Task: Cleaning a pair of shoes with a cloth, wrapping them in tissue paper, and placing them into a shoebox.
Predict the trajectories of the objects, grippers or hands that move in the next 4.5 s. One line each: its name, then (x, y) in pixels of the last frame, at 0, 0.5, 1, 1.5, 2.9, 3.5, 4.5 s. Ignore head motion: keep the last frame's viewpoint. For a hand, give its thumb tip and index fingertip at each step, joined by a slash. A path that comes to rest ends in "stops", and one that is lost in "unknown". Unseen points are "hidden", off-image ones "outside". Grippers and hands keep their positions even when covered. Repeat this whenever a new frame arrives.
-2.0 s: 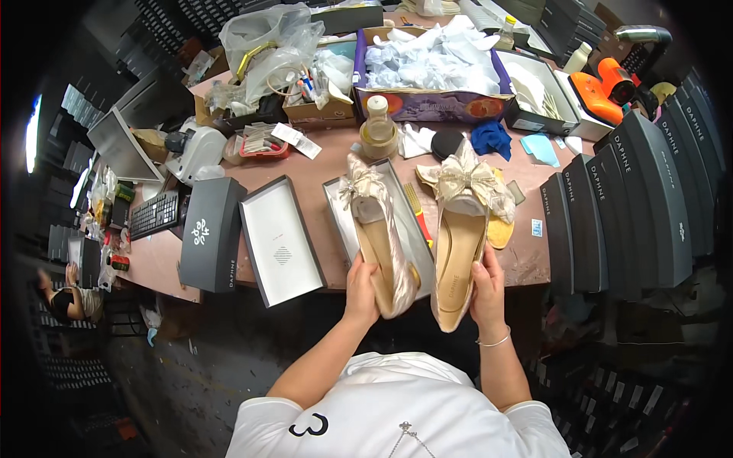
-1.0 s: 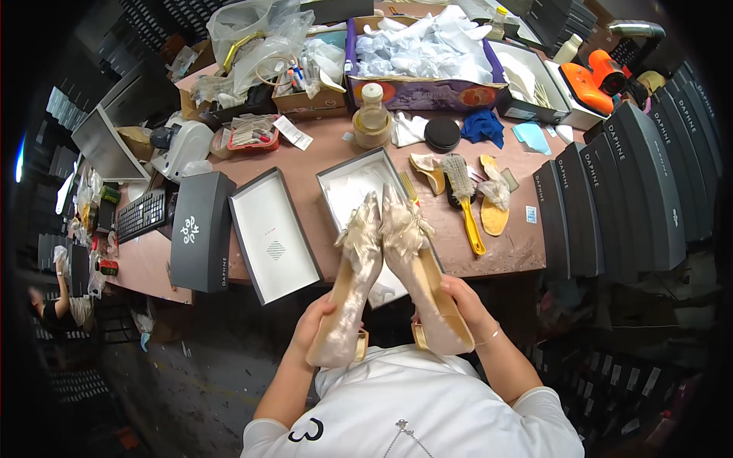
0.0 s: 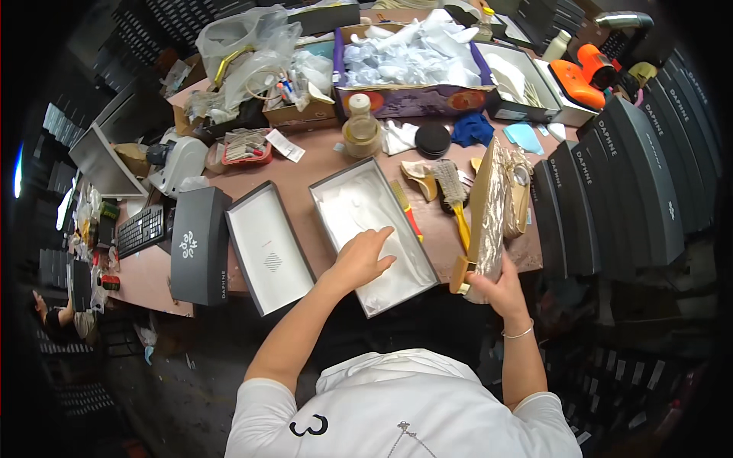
champagne satin shoe with bow: (486, 223) (491, 233) (499, 244) (444, 283) (409, 291) (380, 302) (363, 232)
white tissue shoe bag: (364, 223) (382, 287) (359, 195) (348, 193) (309, 223) (322, 250) (354, 236)
left hand: (390, 249)/(390, 235) (352, 294)/(354, 288) (387, 211)/(380, 189) (358, 215)/(356, 213) (294, 191)/(291, 205) (301, 276)/(292, 264) (372, 320)/(381, 303)
right hand: (464, 280)/(471, 244) (484, 279)/(484, 253) (493, 289)/(489, 269) (501, 332)/(458, 302) (489, 362)/(440, 318) (408, 343)/(406, 313) (390, 265)/(370, 239)

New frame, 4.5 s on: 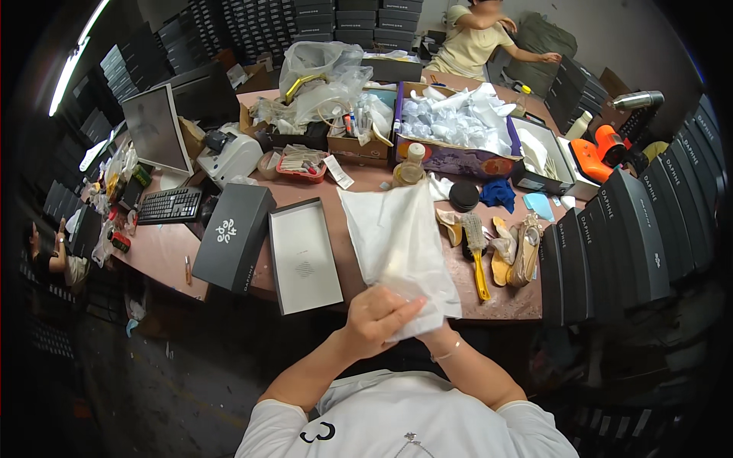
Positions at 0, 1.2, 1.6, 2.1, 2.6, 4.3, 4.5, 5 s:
white tissue shoe bag: (401, 252) (540, 245) (529, 255) (541, 259) (520, 233) (568, 210) (495, 239) (404, 243)
white tissue shoe bag: hidden (397, 265) (324, 231) (316, 224) stops
striped white tissue paper sheet: hidden hidden (407, 265) (404, 271) (446, 228) (490, 209) (425, 252) (442, 249)
left hand: (405, 323)/(421, 303) (399, 295)/(408, 282) (308, 227)/(310, 218) (415, 269)/(414, 267) (455, 232)/(462, 215) (435, 232)/(443, 234) (345, 268)/(355, 266) (311, 278)/(331, 274)
right hand: (422, 284)/(406, 263) (534, 282)/(521, 267) (524, 290)/(517, 275) (524, 305)/(516, 282) (505, 279)/(484, 258) (574, 247)/(572, 227) (499, 260)/(500, 243) (414, 281)/(417, 257)

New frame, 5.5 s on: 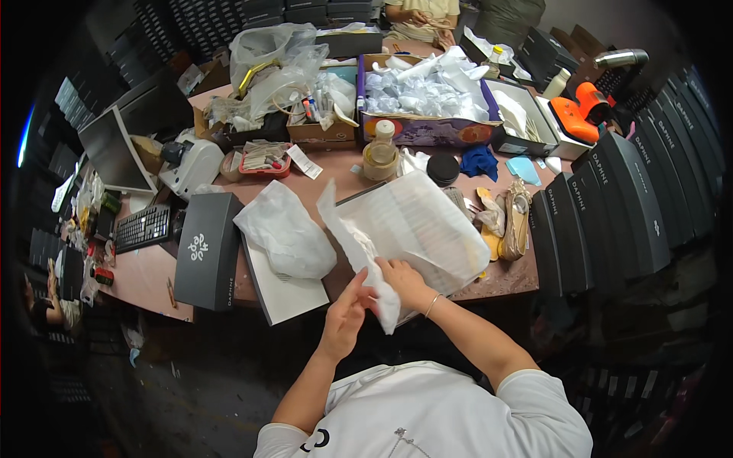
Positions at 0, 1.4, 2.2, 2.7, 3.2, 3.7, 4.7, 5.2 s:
champagne satin shoe with bow: (515, 220) (552, 207) (347, 313) (327, 295) (328, 294) (335, 278) hidden hidden
white tissue shoe bag: (360, 252) (324, 260) stops
white tissue shoe bag: (286, 231) (290, 228) (286, 277) (250, 266) (275, 274) (338, 264) (348, 238) (301, 268)
left hand: (355, 304)/(372, 284) (254, 206)/(252, 205) (286, 293)/(280, 286) (244, 280)/(236, 280) (269, 293)/(258, 279) (344, 344)/(357, 322) (368, 329)/(377, 341) (318, 327)/(313, 303)
right hand: (380, 290)/(379, 263) (576, 261)/(561, 246) (402, 312)/(387, 315) (406, 268)/(363, 285) (395, 269)/(359, 282) (360, 297)/(350, 272) (365, 321)/(353, 313) (327, 343)/(316, 329)

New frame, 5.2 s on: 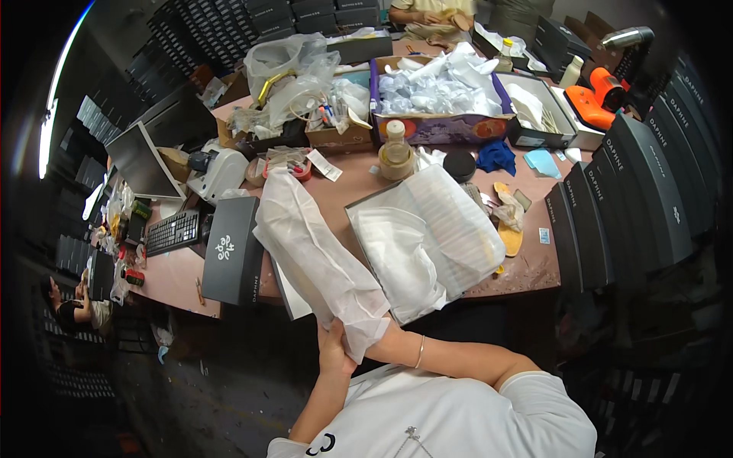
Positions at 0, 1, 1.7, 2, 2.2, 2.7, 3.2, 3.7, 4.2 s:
white tissue shoe bag: (318, 261) (394, 240) (378, 231) (375, 230) (375, 227) (376, 240) (372, 223) (376, 230) (358, 255)
small white desiccant packet: hidden hidden hidden hidden hidden hidden hidden (397, 90) (378, 228)
left hand: (335, 319)/(333, 297) (385, 250)/(372, 237) (404, 272)/(377, 250) (403, 273)/(378, 254) (402, 273)/(379, 252) (403, 285)/(376, 268) (402, 271)/(380, 248) (405, 268)/(380, 247) (352, 280)/(325, 260)
right hand: (344, 335)/(333, 321) (409, 312)/(410, 273) (400, 102)/(393, 108) (413, 130)/(418, 129) (430, 121)/(430, 123) (396, 139)/(407, 134) (398, 121)/(402, 121) (400, 89)/(400, 90) (381, 229)/(391, 233)

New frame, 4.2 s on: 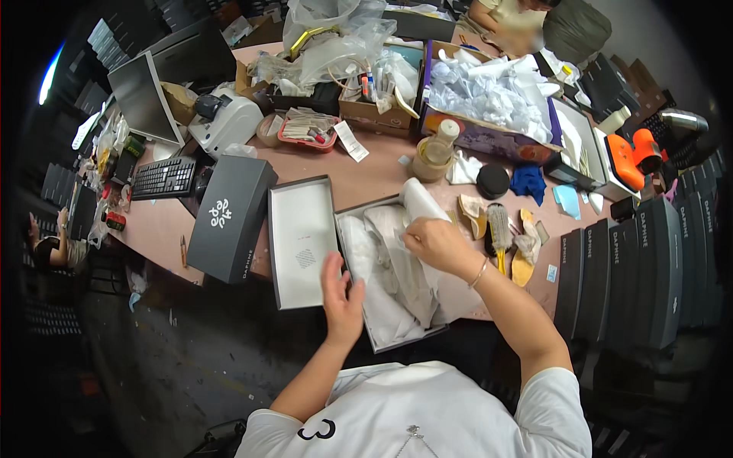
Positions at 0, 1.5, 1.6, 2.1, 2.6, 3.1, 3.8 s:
striped white tissue paper sheet: (433, 223) (433, 223) (433, 223) (392, 280) hidden hidden hidden
gray shoebox base with white interior: (391, 273) (391, 273) (391, 273) (391, 273) (386, 280) (394, 289) hidden
gray shoebox lid with white logo: (305, 242) (454, 267) (441, 262) (512, 277) (382, 273) (377, 262) hidden
small white desiccant packet: (405, 237) (384, 271) (384, 271) hidden hidden hidden hidden
left hand: (361, 283)/(334, 254) (404, 316)/(403, 294) (370, 287)/(375, 259) (401, 285)/(379, 272) (349, 287)/(345, 274) (351, 293)/(373, 281) (607, 409)/(656, 395)
right hand: (405, 236)/(413, 239) (490, 270)/(476, 268) (481, 266)/(467, 260) (527, 287)/(506, 278) (413, 289)/(417, 277) (438, 308)/(447, 264) outside

